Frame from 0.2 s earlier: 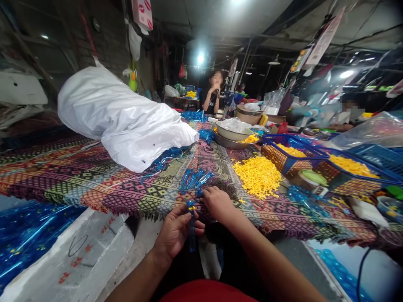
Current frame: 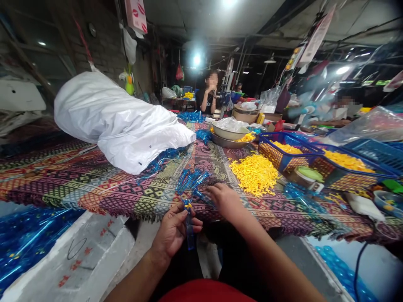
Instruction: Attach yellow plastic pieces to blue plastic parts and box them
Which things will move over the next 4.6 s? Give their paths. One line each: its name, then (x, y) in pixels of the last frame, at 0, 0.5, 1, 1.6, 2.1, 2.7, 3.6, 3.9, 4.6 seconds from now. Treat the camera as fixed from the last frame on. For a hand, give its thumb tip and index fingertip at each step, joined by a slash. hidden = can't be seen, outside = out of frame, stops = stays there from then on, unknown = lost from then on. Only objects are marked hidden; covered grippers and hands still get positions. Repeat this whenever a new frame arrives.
blue plastic parts with yellow tips: (190, 224) (205, 234) (193, 229) (193, 223) (191, 226) (186, 225) (213, 240) (216, 241) (216, 243)
translucent blue plastic part: (203, 198) (214, 203) (199, 195) (207, 216) (209, 212) (215, 183) (298, 191) hidden hidden
left hand: (190, 212)/(189, 208) (207, 220)/(208, 218) (193, 217)/(191, 212) (197, 213)/(196, 203) (193, 214)/(192, 207) (189, 213)/(185, 207) (218, 226)/(212, 220) (222, 229)/(216, 222) (220, 230)/(216, 222)
right hand: (211, 194)/(210, 191) (239, 198)/(237, 197) (198, 196)/(199, 194) (205, 203)/(202, 199) (204, 197)/(204, 193) (215, 181)/(216, 175) (300, 196)/(292, 193) (303, 197)/(296, 192) (285, 199)/(283, 200)

